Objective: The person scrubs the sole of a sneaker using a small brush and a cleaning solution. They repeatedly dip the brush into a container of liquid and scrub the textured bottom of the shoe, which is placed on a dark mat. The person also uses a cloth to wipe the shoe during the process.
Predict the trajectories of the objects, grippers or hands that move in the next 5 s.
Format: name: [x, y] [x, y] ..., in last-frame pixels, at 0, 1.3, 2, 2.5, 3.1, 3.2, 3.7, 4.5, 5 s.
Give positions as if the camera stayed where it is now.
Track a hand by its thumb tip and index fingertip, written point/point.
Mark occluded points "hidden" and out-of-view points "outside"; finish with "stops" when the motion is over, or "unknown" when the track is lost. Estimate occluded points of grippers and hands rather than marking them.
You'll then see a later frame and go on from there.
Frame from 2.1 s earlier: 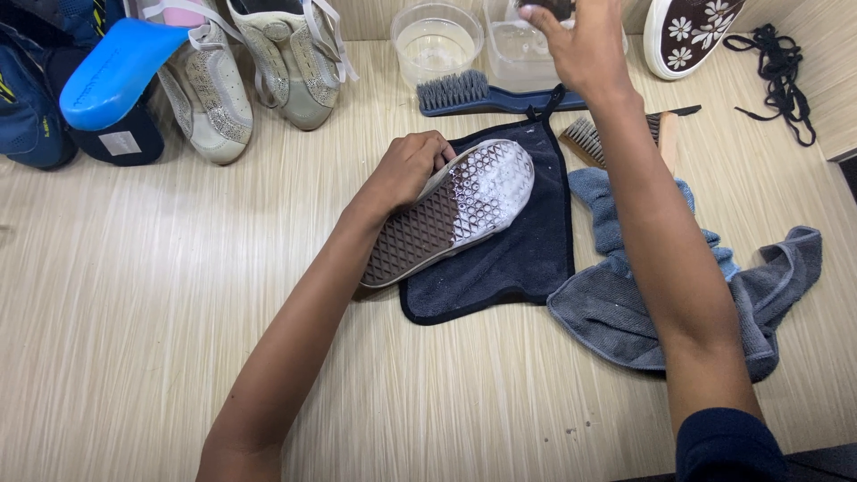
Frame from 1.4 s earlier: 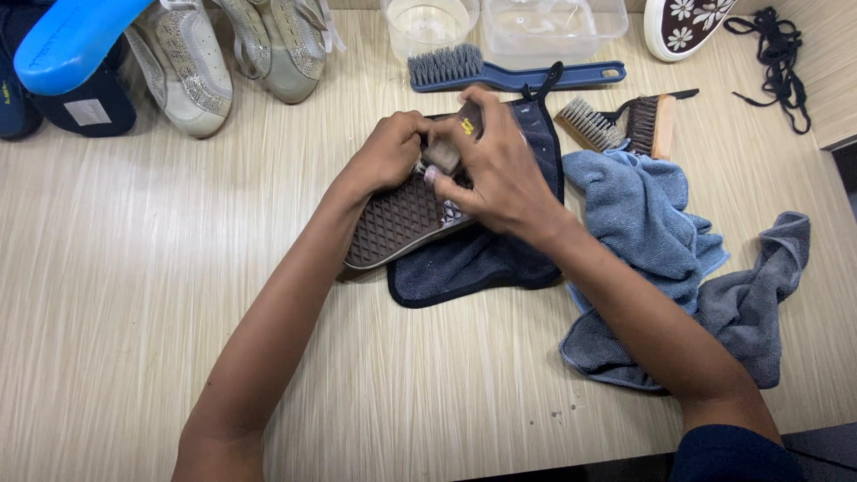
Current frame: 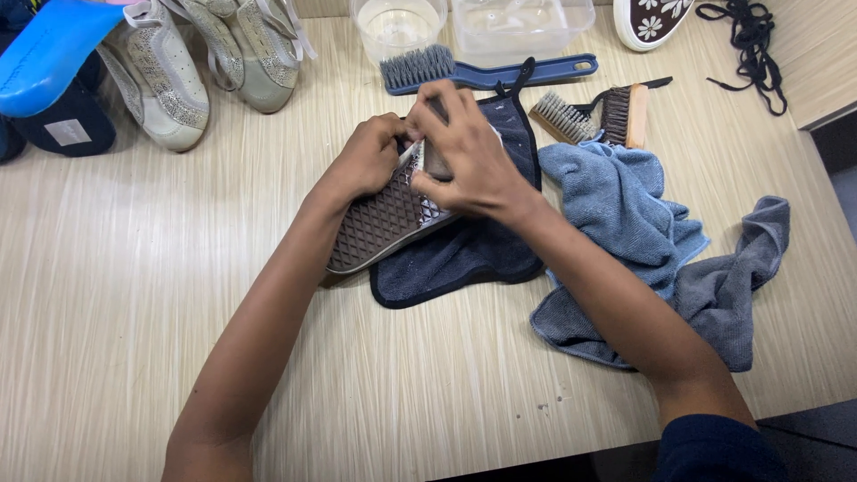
small dark wooden scrub brush: [437, 147] [463, 99] [417, 152] [467, 116] [468, 140] [469, 136] [468, 147] [475, 107] [455, 132]
right hand: [411, 178]/[420, 138] [433, 111]/[453, 72] [376, 184]/[409, 128] [437, 147]/[461, 113] [445, 167]/[455, 137] [447, 165]/[453, 130] [448, 175]/[450, 146] [446, 128]/[467, 105] [433, 176]/[446, 140]

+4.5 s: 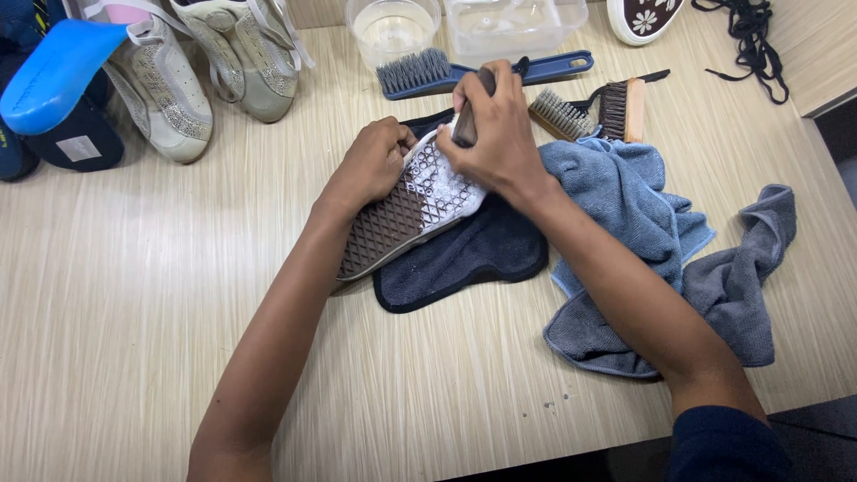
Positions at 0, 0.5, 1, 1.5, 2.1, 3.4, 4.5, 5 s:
small dark wooden scrub brush: [470, 110] [451, 135] [441, 152] [466, 97] [470, 102] [448, 172] [454, 128] [474, 99]
right hand: [442, 131]/[462, 109] [431, 178]/[442, 144] [425, 192]/[427, 156] [442, 125]/[456, 103] [445, 135]/[457, 108] [437, 223]/[437, 191] [430, 165]/[442, 135] [452, 130]/[463, 107]

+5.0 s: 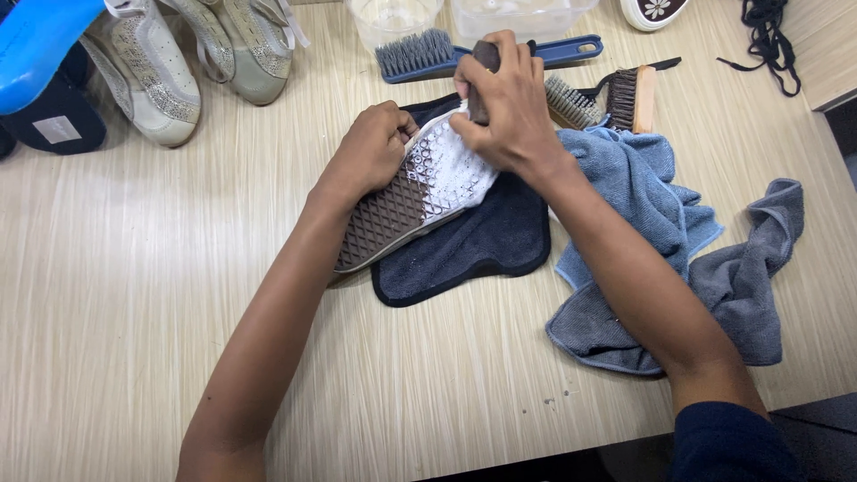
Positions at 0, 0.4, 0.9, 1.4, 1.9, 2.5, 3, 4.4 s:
small dark wooden scrub brush: [479, 83] [459, 125] [498, 96] [490, 101] [442, 151] [430, 157] [485, 91] [458, 133]
right hand: [456, 116]/[468, 91] [441, 163]/[443, 135] [472, 125]/[483, 103] [471, 131]/[473, 112] [426, 199]/[428, 168] [419, 204]/[424, 174] [462, 130]/[475, 109] [441, 180]/[447, 151]

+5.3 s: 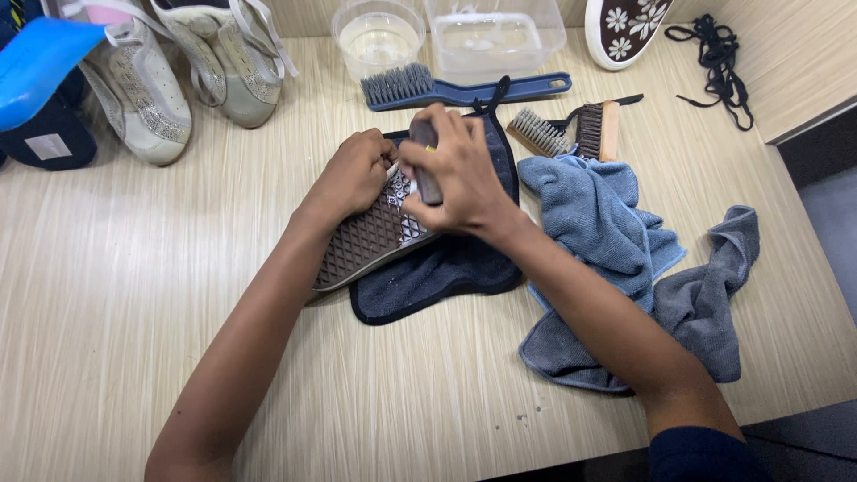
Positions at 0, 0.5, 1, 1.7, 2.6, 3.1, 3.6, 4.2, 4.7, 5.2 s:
small dark wooden scrub brush: [424, 162] [412, 167] [469, 119] [441, 179] [416, 188] [468, 129] [465, 131] [432, 175] [455, 141] [453, 146]
right hand: [408, 204]/[415, 177] [393, 204]/[403, 179] [443, 145]/[455, 129] [425, 218]/[428, 193] [401, 229]/[402, 202] [441, 154]/[452, 138] [444, 167]/[455, 146] [413, 217]/[424, 191] [438, 178]/[449, 157] [432, 183]/[445, 160]

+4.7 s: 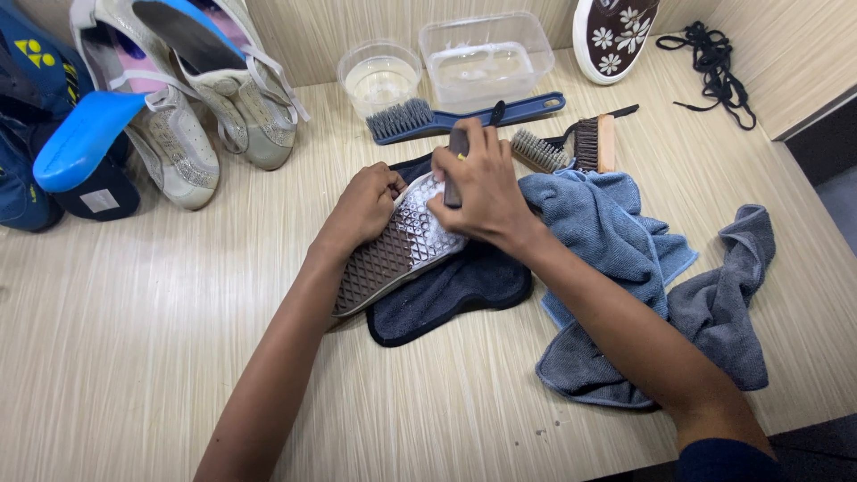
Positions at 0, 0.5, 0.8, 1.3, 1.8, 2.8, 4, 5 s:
small dark wooden scrub brush: [454, 167] [452, 172] [442, 186] [421, 217] [454, 164] [452, 170] [438, 194] [443, 165]
right hand: [440, 203]/[450, 183] [435, 208]/[446, 186] [427, 224]/[436, 201] [407, 253]/[412, 231] [435, 197]/[448, 175] [434, 205]/[444, 185] [407, 237]/[422, 162] [411, 197]/[435, 142]

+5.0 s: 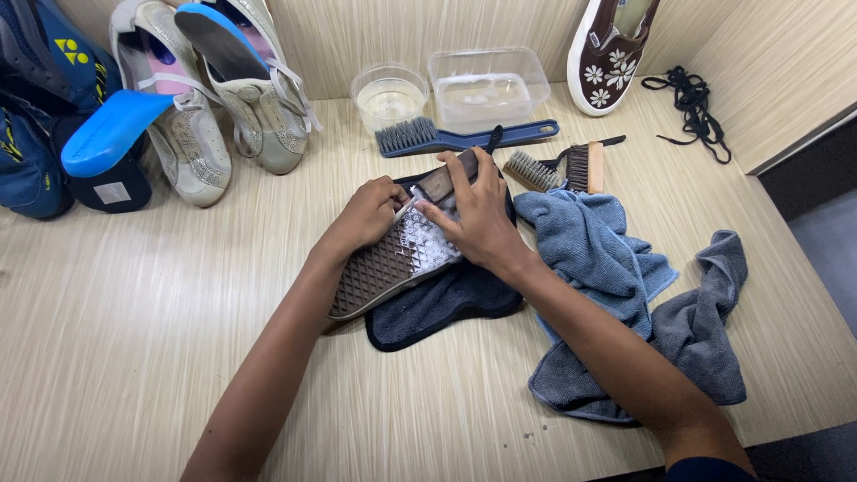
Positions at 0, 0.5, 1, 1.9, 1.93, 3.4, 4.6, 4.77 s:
brown sneaker with waffle sole: [403, 249] [397, 250] [398, 246] [394, 253] [393, 252] [392, 263] [395, 263] [399, 260]
small dark wooden scrub brush: [446, 177] [440, 183] [453, 175] [417, 228] [414, 232] [420, 236] [409, 228] [420, 218]
left hand: [390, 198]/[404, 210] [412, 191]/[408, 216] [405, 197]/[408, 197] [398, 173]/[408, 196] [400, 174]/[408, 197] [405, 180]/[410, 202] [415, 183]/[415, 205] [412, 184]/[414, 205]
right hand: [415, 205]/[440, 156] [412, 213]/[431, 163] [420, 204]/[441, 158] [388, 260]/[402, 228] [390, 252]/[406, 221] [398, 267]/[395, 258] [379, 254]/[395, 227] [396, 237]/[406, 207]

